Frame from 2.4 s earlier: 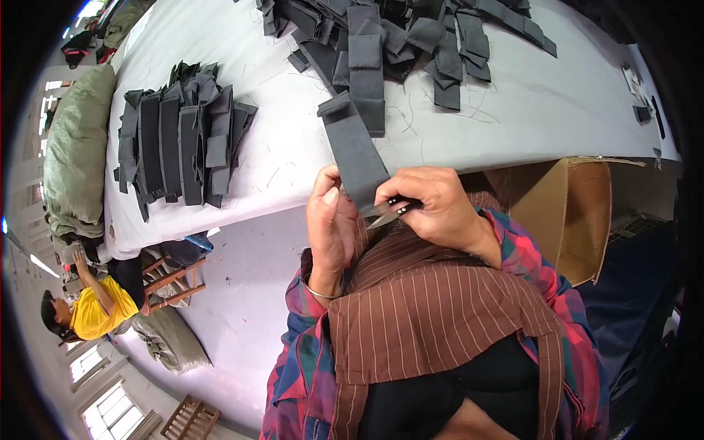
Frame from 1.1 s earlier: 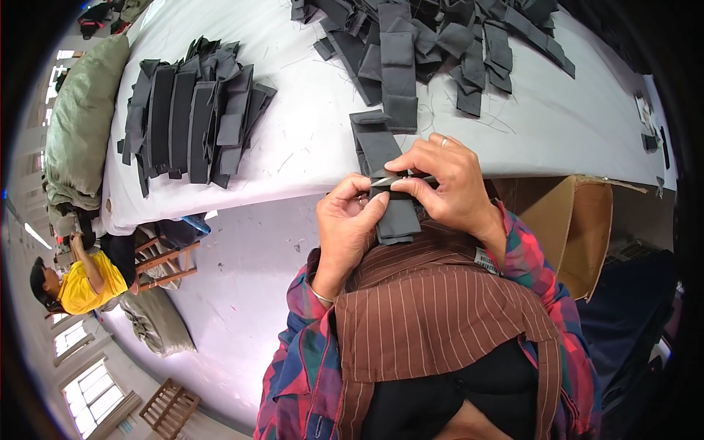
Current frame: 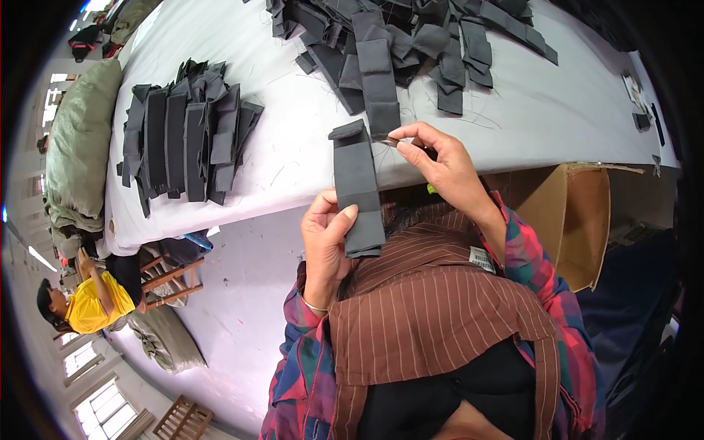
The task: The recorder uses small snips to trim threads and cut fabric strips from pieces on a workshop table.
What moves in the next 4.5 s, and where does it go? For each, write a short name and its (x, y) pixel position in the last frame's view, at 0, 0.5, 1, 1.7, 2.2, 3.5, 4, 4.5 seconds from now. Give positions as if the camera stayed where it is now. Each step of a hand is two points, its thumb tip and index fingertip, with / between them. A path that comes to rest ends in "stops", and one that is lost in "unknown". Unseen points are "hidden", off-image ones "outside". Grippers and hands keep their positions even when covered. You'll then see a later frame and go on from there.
small thread snips with yellow-green cord: (405, 144) (401, 172) (402, 164) (426, 134) (421, 162) (402, 169) hidden hidden
dark grey sewn fabric strip: (357, 189) (368, 168) (379, 164) (370, 139) (382, 143) (376, 149) stops
left hand: (355, 209)/(349, 199) (383, 214)/(381, 205) (384, 168)/(353, 133) (382, 155)/(377, 134) (394, 169)/(390, 138) (382, 175)/(379, 140) (387, 175)/(376, 144) (387, 176)/(377, 145)
right hand: (399, 147)/(395, 141) (380, 184)/(378, 154) (396, 173)/(383, 144) (415, 146)/(413, 123) (429, 165)/(425, 156) (408, 172)/(413, 165) (410, 176)/(409, 169) (397, 173)/(403, 166)

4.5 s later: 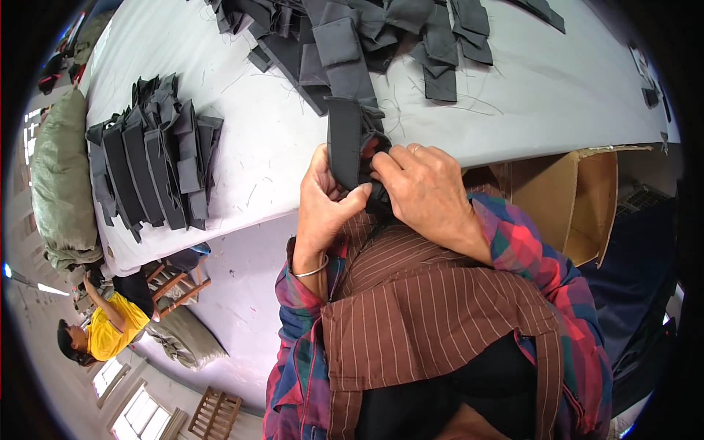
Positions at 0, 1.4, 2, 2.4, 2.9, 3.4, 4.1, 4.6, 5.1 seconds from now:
small thread snips with yellow-green cord: hidden hidden (402, 178) (412, 188) (405, 207) (392, 213) (442, 177) (368, 91) (323, 80)
dark grey sewn fabric strip: (352, 152) (353, 151) (332, 160) (324, 178) (290, 188) (163, 147) (159, 180) stops
dark grey sewn fabric strip: (342, 58) (342, 58) (342, 58) (342, 58) (342, 58) (342, 58) (319, 66) (329, 162) (325, 172)
left hand: (370, 184)/(355, 147) (372, 185)/(356, 149) (342, 196)/(328, 148) (337, 209)/(322, 163) (309, 213)/(288, 171) (176, 159)/(154, 148) (338, 81)/(293, 42) (344, 161)/(326, 140) (343, 168)/(331, 147)
right hand: (382, 176)/(387, 169) (389, 183)/(391, 175) (403, 182)/(402, 175) (420, 193)/(410, 182) (404, 215)/(400, 201) (394, 219)/(388, 206) (440, 186)/(435, 169) (378, 104)/(368, 75) (340, 77)/(325, 63)

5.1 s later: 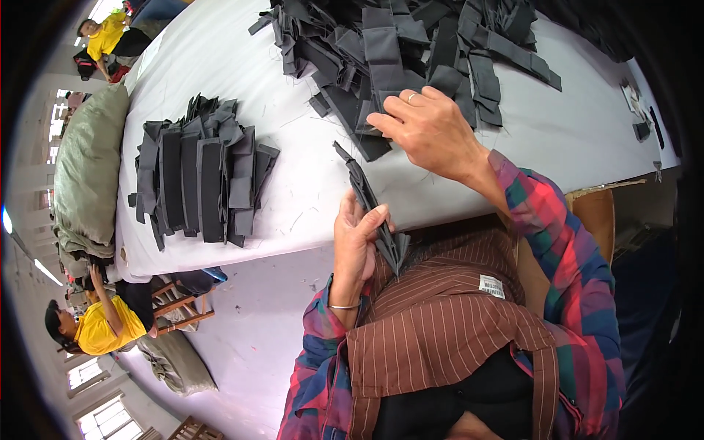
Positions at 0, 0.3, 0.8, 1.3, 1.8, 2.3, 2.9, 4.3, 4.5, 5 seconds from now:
small thread snips with yellow-green cord: (376, 131) (384, 129) (400, 191) (408, 209) (410, 198) (435, 192) (392, 244) (417, 220) (417, 208) (411, 243)
dark grey sewn fabric strip: (371, 206) (364, 213) (382, 227) (378, 232) (377, 234) (378, 227) (379, 222) (379, 206) (380, 200) (375, 195)
left hand: (384, 205)/(373, 188) (362, 209)/(374, 193) (352, 219)/(392, 211) (343, 225)/(386, 215) (348, 225)/(383, 212) (344, 225)/(385, 216) (346, 216)/(384, 215) (385, 223)/(379, 200) (400, 229)/(387, 202) (387, 224)/(386, 215)
right hand: (389, 131)/(380, 117) (393, 134)/(390, 124) (399, 195)/(397, 183) (415, 216)/(410, 202) (413, 205)/(412, 191) (429, 194)/(426, 183) (401, 243)/(398, 234) (402, 233)/(405, 225) (404, 226)/(406, 212) (417, 248)/(416, 236)

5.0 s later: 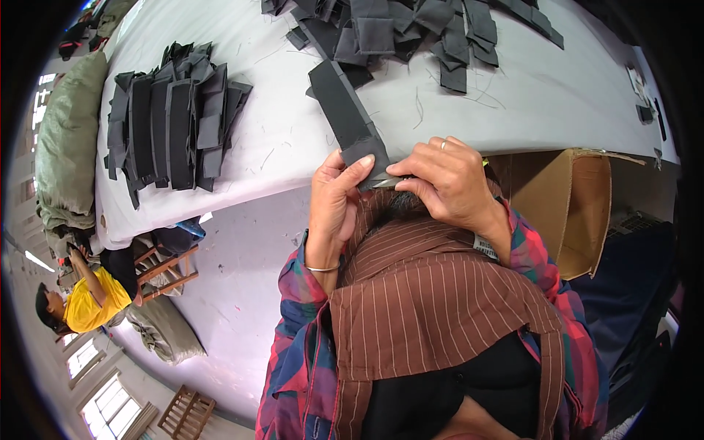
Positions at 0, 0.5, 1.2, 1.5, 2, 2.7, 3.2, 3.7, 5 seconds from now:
small thread snips with yellow-green cord: (394, 179) (392, 183) (409, 154) (422, 143) (432, 161) (413, 164) (417, 169) (421, 162) (427, 207)
dark grey sewn fabric strip: (352, 123) (354, 124) (357, 126) (360, 128) (349, 125) (351, 125) (367, 131) (375, 137) (368, 137)
left hand: (367, 158)/(366, 150) (369, 158)/(369, 152) (378, 157)/(379, 151) (370, 154)/(377, 147) (346, 151)/(364, 159) (348, 151)/(369, 152) (353, 153)/(385, 146) (376, 157)/(387, 143) (398, 183)/(389, 134)
right hand: (400, 186)/(399, 171) (397, 189)/(399, 174) (393, 171)/(394, 141) (407, 158)/(410, 134) (418, 175)/(417, 151) (408, 173)/(406, 154) (404, 190)/(402, 160) (408, 172)/(409, 158) (418, 210)/(410, 194)

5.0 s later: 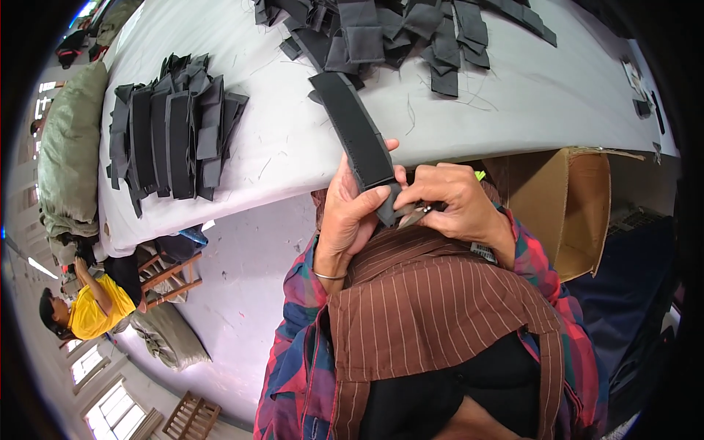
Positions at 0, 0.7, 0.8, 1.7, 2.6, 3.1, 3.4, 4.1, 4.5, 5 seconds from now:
small thread snips with yellow-green cord: (420, 212) (391, 174) (391, 169) (421, 152) (425, 150) (442, 151) (451, 146) (452, 143) (439, 127) (418, 176)
dark grey sewn fabric strip: (361, 145) (351, 146) (353, 147) (363, 189) (382, 193) (390, 192) (391, 193) (394, 185) (390, 183) (380, 184)
left hand: (390, 189)/(382, 141) (392, 194)/(377, 149) (389, 196)/(378, 152) (362, 216)/(347, 186) (387, 212)/(371, 197) (388, 219)/(378, 198) (386, 219)/(378, 198) (399, 206)/(389, 187) (387, 197)/(393, 171) (373, 189)/(373, 171)
right hand: (412, 215)/(403, 200) (397, 182)/(393, 165) (393, 188)/(382, 158) (394, 171)/(383, 164) (431, 157)/(426, 141) (447, 151)/(439, 149) (447, 148)/(446, 149) (431, 165)/(428, 144) (418, 143)/(418, 131) (423, 182)/(422, 167)

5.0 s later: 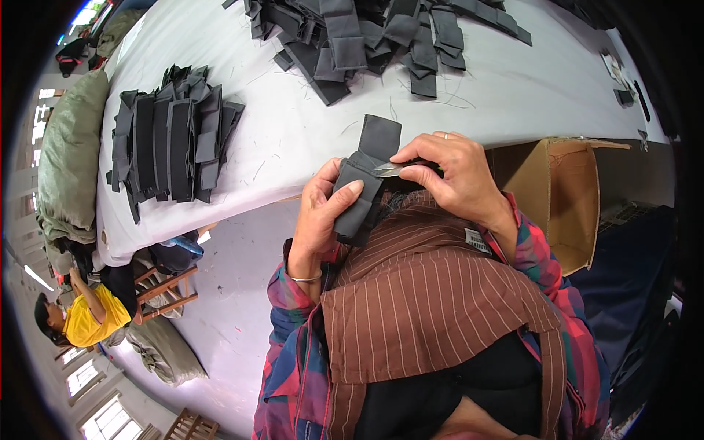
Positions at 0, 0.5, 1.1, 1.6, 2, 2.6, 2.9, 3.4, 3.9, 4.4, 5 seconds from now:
small thread snips with yellow-green cord: (400, 168) (399, 158) (390, 165) (415, 142) (400, 139) (405, 130) (405, 128) (412, 138) (396, 142) (445, 134) (443, 150)
dark grey sewn fabric strip: (366, 178) (367, 180) (367, 176) (321, 95) (336, 131) (358, 133) (357, 129) (354, 129) (348, 140) (339, 144) (341, 146)
left hand: (359, 182)/(359, 167) (360, 188)/(362, 174) (370, 196)/(362, 183) (328, 176)/(317, 176) (361, 159)/(343, 141) (361, 175)/(374, 174) (326, 147)/(325, 127) (361, 139)/(360, 120) (373, 158)/(365, 132) (352, 151)/(340, 131) (319, 157)/(323, 127)
right hand: (406, 173)/(404, 160) (405, 165)/(405, 154) (399, 170)/(401, 160) (406, 152)/(404, 134) (396, 149)/(395, 133) (400, 138)/(387, 127) (400, 135)/(388, 128) (401, 149)/(394, 138) (378, 154)/(381, 146) (428, 135)/(409, 196) (431, 187)/(409, 232)

